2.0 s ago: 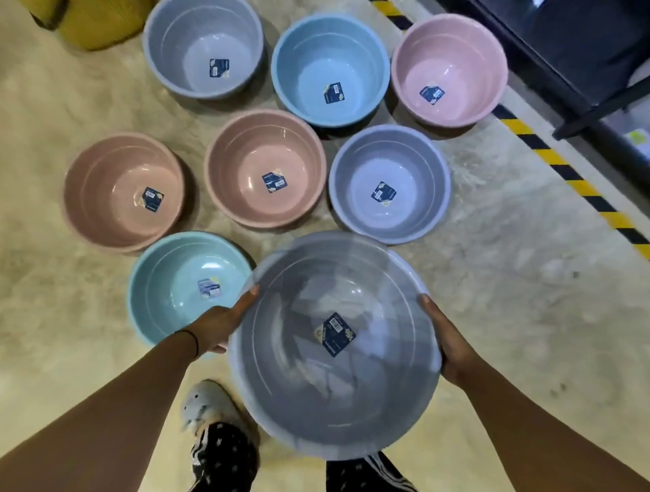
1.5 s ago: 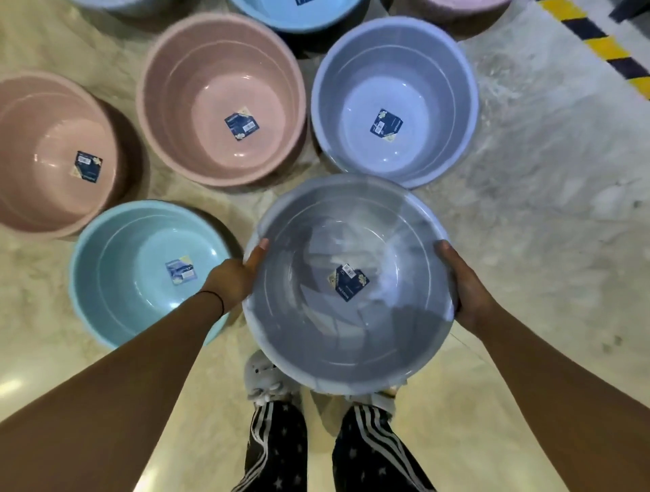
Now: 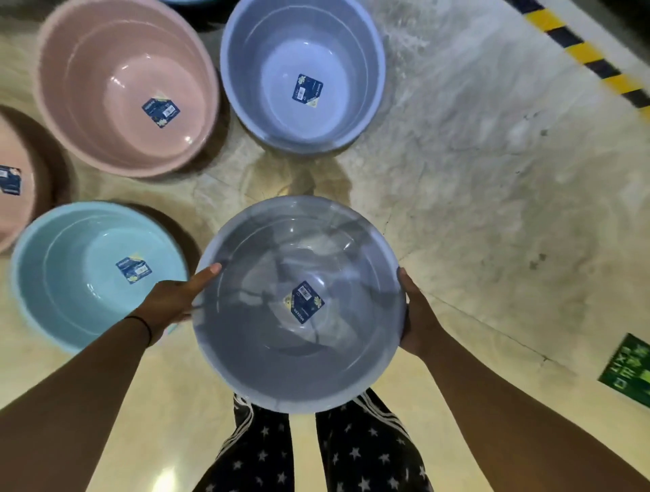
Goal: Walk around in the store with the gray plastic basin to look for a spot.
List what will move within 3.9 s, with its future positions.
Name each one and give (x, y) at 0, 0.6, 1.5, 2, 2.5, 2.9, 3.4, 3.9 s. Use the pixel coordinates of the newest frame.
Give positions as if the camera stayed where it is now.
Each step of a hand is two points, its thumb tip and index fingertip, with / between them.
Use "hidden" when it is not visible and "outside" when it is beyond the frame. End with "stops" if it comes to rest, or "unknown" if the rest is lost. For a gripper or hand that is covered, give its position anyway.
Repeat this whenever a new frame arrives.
gray plastic basin: (299, 303) (363, 191) (295, 12) (318, 21) (308, 37) (307, 60) (315, 63) outside
left hand: (220, 263)/(214, 288) (273, 126)/(259, 175) outside/(192, 17) outside/(219, 26) (223, 4)/(215, 75) (229, 28)/(238, 85) (237, 20)/(242, 76) outside
right hand: (396, 268)/(365, 274) (496, 166)/(449, 174) outside/(386, 4) outside/(389, 4) (386, 10)/(383, 30) (372, 27)/(370, 67) (385, 35)/(376, 65) outside

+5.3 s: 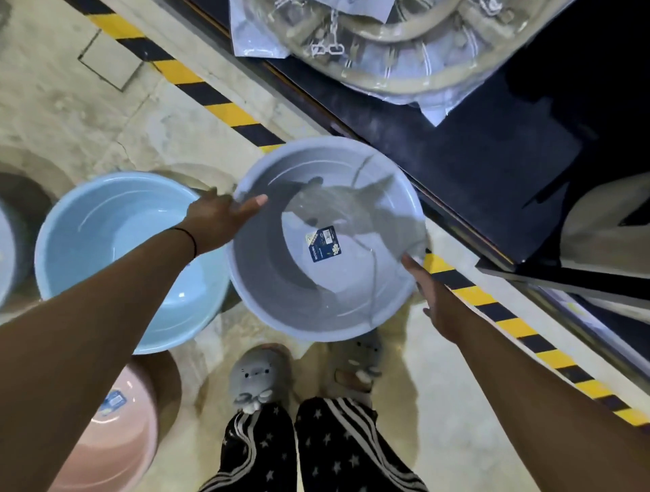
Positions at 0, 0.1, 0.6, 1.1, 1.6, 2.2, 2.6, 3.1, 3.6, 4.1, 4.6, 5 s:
gray plastic basin: (325, 239) (324, 240) (318, 241) (329, 272) (174, 280) (29, 320) (53, 282) (104, 260) (117, 260) (121, 326) outside outside
left hand: (266, 197)/(245, 222) (265, 185)/(234, 187) (270, 158)/(283, 180) (241, 167)/(257, 205) outside/(58, 221) outside outside outside/(54, 305) (30, 317)/(74, 297) (10, 407)/(86, 384) outside outside
right hand: (402, 254)/(398, 253) (405, 244)/(399, 244) (404, 233)/(385, 232) (443, 240)/(413, 241) (299, 190)/(277, 211) (81, 189)/(74, 208) (70, 158)/(83, 179) (92, 158)/(113, 178) (105, 155)/(126, 173) (62, 202)/(114, 224) outside outside

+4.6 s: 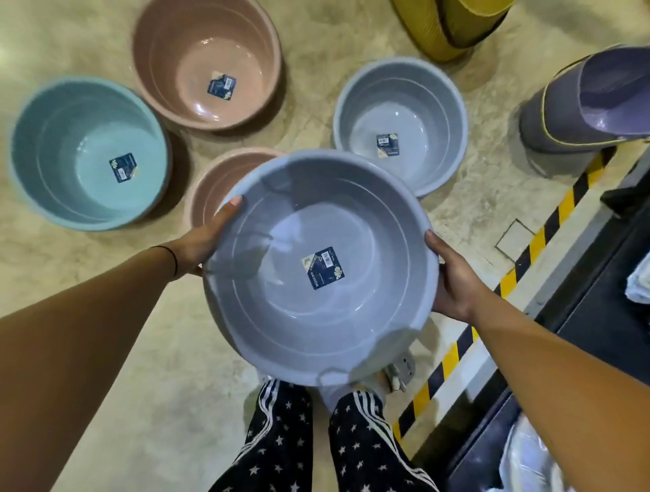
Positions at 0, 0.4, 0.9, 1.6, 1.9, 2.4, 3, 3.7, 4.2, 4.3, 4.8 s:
gray plastic basin: (321, 267) (243, 241) (246, 218) (253, 218) (252, 218) (263, 250) (332, 173) (429, 115) (433, 102) (429, 96) (416, 115)
left hand: (241, 194)/(254, 231) (143, 174)/(166, 187) (149, 185)/(182, 224) (174, 201)/(199, 214) (177, 206)/(198, 210) (179, 202)/(203, 224) (254, 97)/(263, 124) (387, 19)/(389, 54) (405, 6)/(406, 53) (406, 14)/(406, 52) (390, 42)/(387, 71)
right hand: (421, 234)/(394, 245) (337, 194)/(319, 206) (308, 153)/(295, 169) (302, 167)/(295, 179) (304, 169)/(294, 179) (327, 195)/(320, 209) (421, 144)/(403, 149) (521, 117)/(494, 121) (512, 121)/(484, 125) (500, 116)/(475, 126) (483, 138)/(461, 140)

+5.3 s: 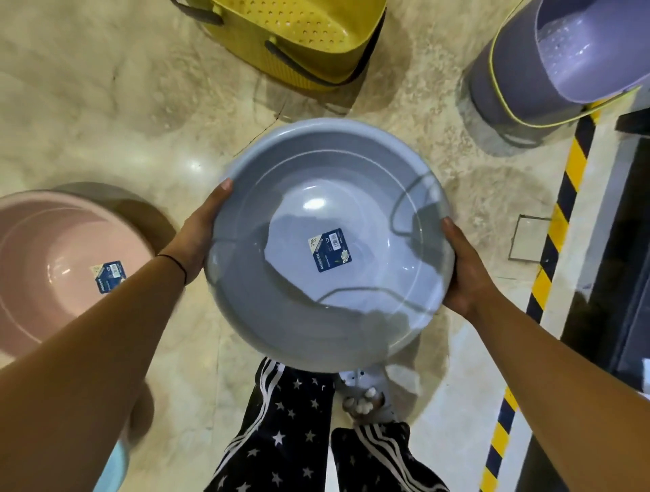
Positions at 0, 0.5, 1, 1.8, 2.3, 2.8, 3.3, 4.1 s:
gray plastic basin: (329, 244) (222, 285) (13, 342) outside (33, 322) (48, 312) (39, 349) outside
left hand: (232, 182)/(254, 190) (70, 247)/(118, 247) outside outside outside/(49, 416) (5, 399)/(49, 373) outside/(62, 413) outside
right hand: (435, 223)/(409, 222) (340, 206)/(321, 218) (70, 181)/(71, 201) outside outside outside/(30, 235) outside/(20, 255) outside

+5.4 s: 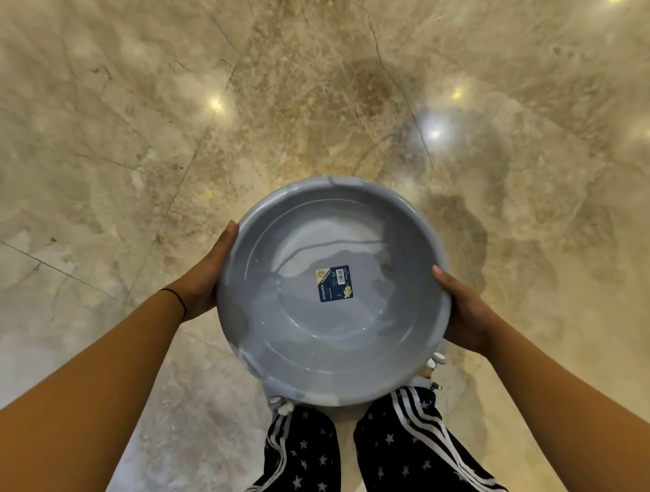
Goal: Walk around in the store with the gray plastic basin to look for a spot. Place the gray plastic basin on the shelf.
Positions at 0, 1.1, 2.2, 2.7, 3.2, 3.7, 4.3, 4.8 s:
gray plastic basin: (333, 290) outside hidden hidden hidden hidden hidden hidden
right hand: (427, 269)/(400, 272) (363, 184)/(293, 256) unknown

